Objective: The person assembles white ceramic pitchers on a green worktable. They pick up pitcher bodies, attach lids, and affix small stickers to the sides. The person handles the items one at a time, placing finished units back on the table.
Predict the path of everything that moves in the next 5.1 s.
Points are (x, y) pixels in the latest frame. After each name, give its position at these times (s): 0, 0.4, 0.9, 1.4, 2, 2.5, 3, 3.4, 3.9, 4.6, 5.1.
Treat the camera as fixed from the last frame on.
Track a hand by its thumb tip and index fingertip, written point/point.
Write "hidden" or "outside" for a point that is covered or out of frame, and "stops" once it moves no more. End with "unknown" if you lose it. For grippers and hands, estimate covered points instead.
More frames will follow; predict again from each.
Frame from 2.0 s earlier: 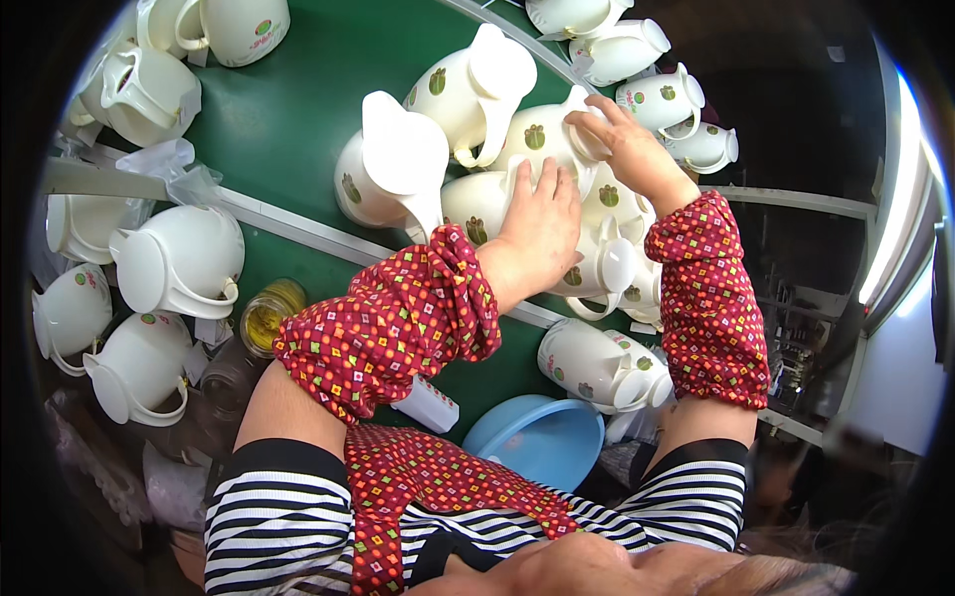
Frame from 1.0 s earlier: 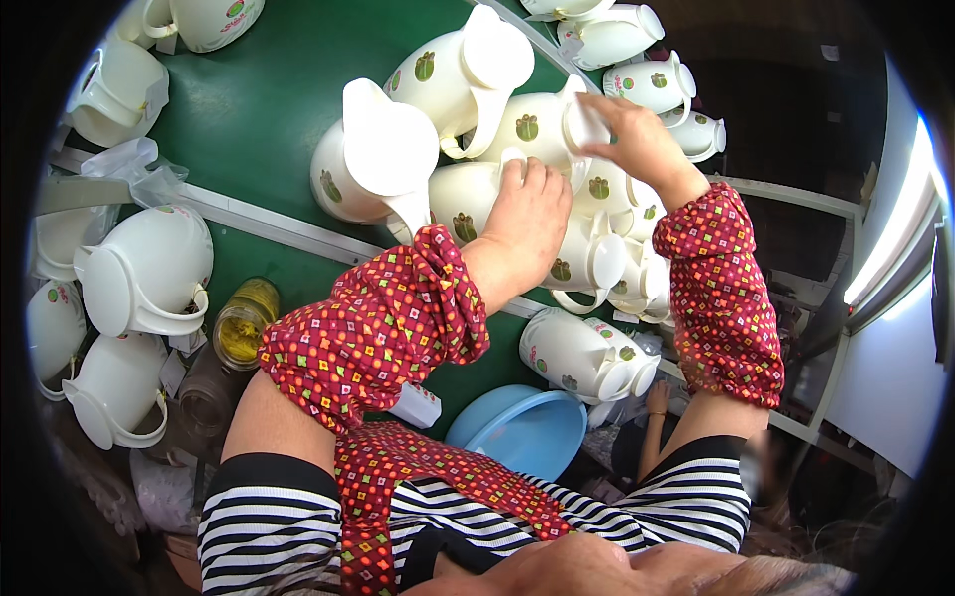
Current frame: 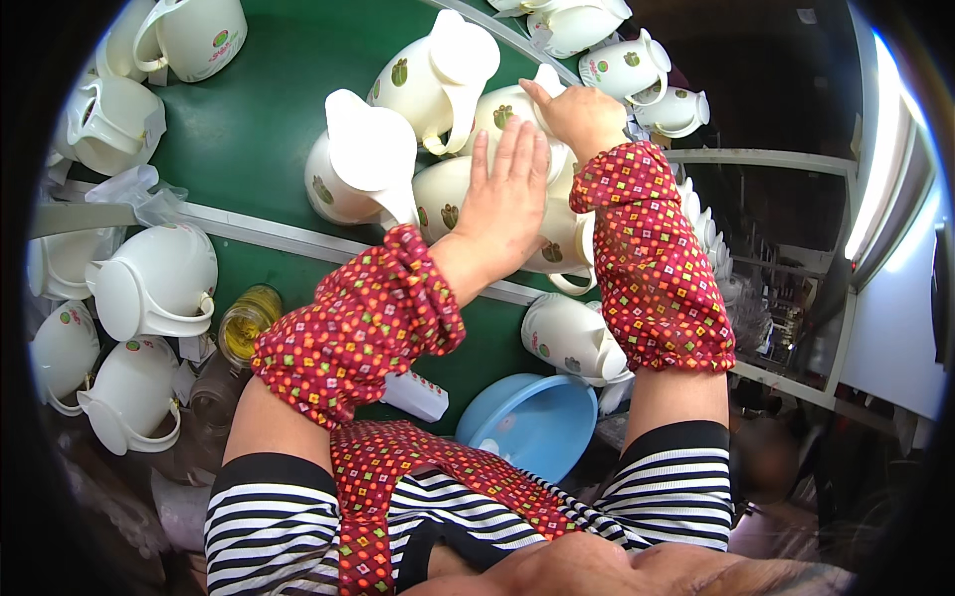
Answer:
white screw-on pitcher lid: (500, 179) (502, 192) (513, 194) (513, 196) (505, 199) hidden hidden hidden hidden (536, 207) (536, 207)
white screw-on pitcher lid: (372, 148) (372, 148) (372, 148) (372, 148) (372, 148) (383, 156) (386, 161) (385, 162) (397, 153) (411, 153) (411, 153)
left hand: (538, 228)/(537, 139) (491, 254)/(452, 174) (499, 239)/(473, 163) (501, 241)/(476, 165) (504, 238)/(476, 163) (399, 223)/(327, 172) (414, 197)/(352, 137) (414, 201)/(355, 138) (413, 203)/(356, 140) (486, 178)/(490, 140) (486, 182)/(490, 149)
right hand: (523, 83)/(572, 112) (493, 214)/(524, 152) (514, 211)/(556, 150) (517, 225)/(538, 162) (491, 201)/(527, 172) (413, 173)/(373, 113) (401, 161)/(438, 105) (403, 194)/(369, 124) (385, 146)/(429, 106) (474, 86)/(474, 38) (475, 75)/(490, 34)

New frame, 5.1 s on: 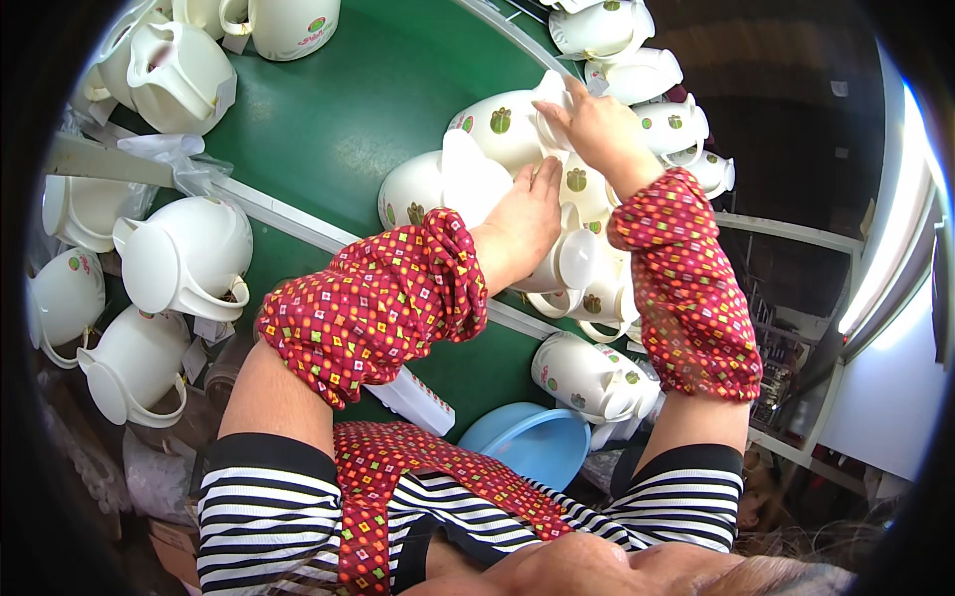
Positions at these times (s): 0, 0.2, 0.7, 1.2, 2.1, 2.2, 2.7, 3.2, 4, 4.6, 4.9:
white screw-on pitcher lid: (557, 113) (560, 116) (561, 117) (561, 118) (570, 137) (571, 140) (576, 151) (576, 151) (576, 151) hidden hidden
white screw-on pitcher lid: hidden hidden hidden hidden hidden hidden (459, 461) (490, 435) (58, 227) hidden hidden
white screw-on pitcher lid: hidden hidden hidden hidden hidden hidden (480, 471) (479, 461) (473, 410) (147, 56) (162, 39)
white screw-on pitcher lid: hidden hidden hidden hidden hidden hidden hidden hidden (483, 434) (219, 82) outside
left hand: (534, 225)/(543, 194) (533, 227)/(539, 198) (534, 233)/(540, 203) (532, 233)/(536, 207) (521, 214)/(528, 198) (528, 201)/(547, 183) (449, 481)/(459, 458) (464, 463)/(485, 441) (64, 269)/(60, 198) (147, 65)/(173, 11) (153, 64)/outside
right hand: (544, 123)/(562, 83) (540, 132)/(563, 78) (539, 122)/(591, 104) (542, 139)/(585, 103) (563, 188)/(613, 144) (594, 288)/(610, 275) (467, 483)/(480, 455) (481, 436)/(498, 415) (528, 403)/(469, 347) (194, 32)/(208, 37) outside

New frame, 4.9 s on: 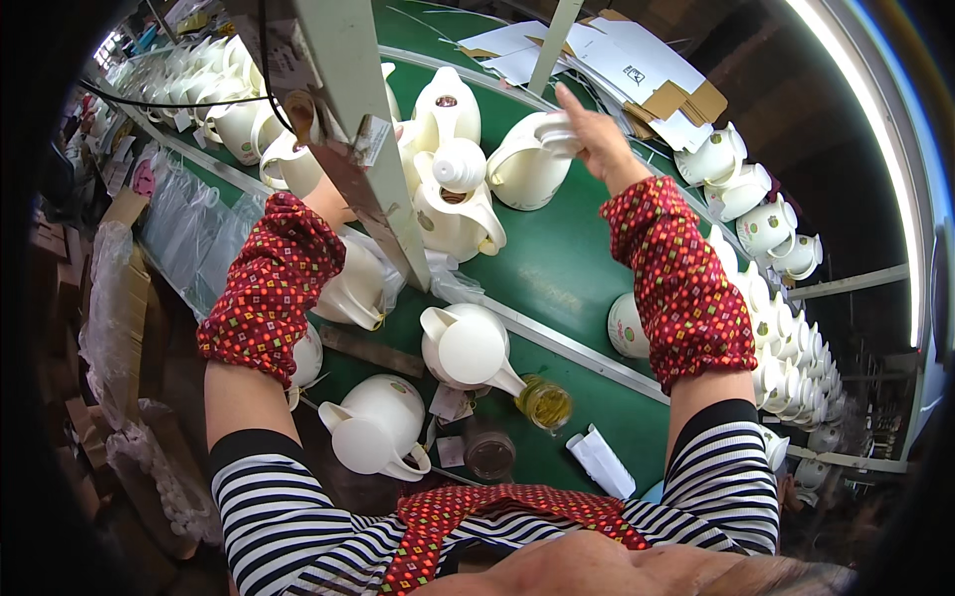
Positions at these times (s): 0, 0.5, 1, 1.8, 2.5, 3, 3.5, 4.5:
white screw-on pitcher lid: (560, 136) (542, 127) (556, 129) (551, 133) (552, 135) (555, 134) (555, 134) (544, 157)
left hand: (389, 180)/(399, 121) (354, 183)/(376, 125) (304, 379)/(296, 324) (316, 460)/(308, 436) (315, 459)/(308, 435) (317, 457)/(309, 433) (320, 455)/(313, 432) (539, 295)/(521, 251)
right hand: (561, 87)/(551, 116) (530, 127)/(553, 97) (557, 140)/(551, 107) (531, 119)/(554, 95) (582, 146)/(531, 119) (560, 146)/(548, 110) (549, 144)/(555, 109) (460, 193)/(458, 145)

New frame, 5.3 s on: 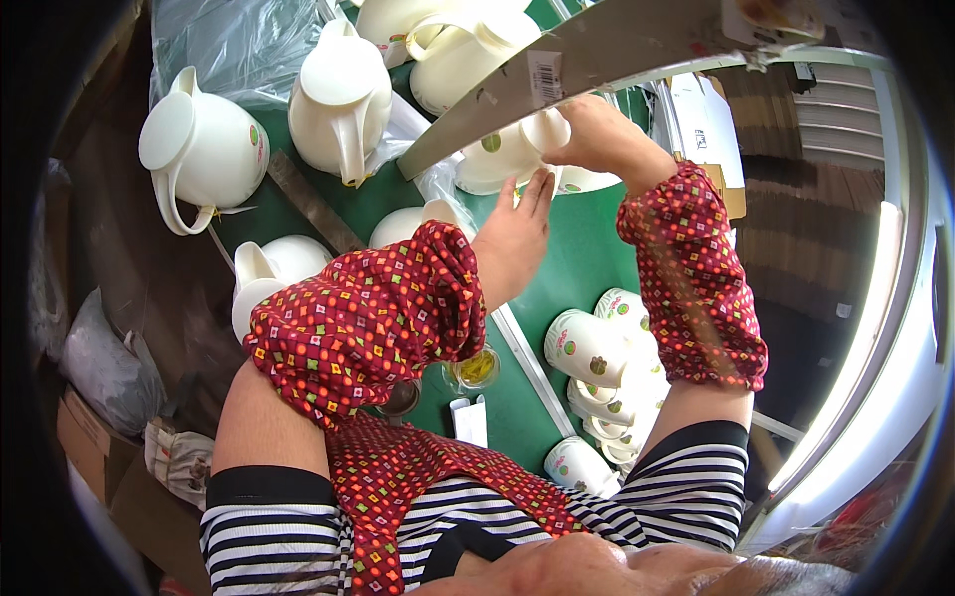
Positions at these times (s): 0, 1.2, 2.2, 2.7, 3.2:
left hand: (526, 245)/(536, 207) (519, 251)/(526, 221) (515, 277)/(529, 239) (407, 98)/(409, 97) (449, 68)/(473, 43)
right hand: (547, 154)/(541, 96) (538, 131)/(559, 103) (527, 139)/(557, 114) (501, 39)/(555, 61) (545, 75)/(492, 37)

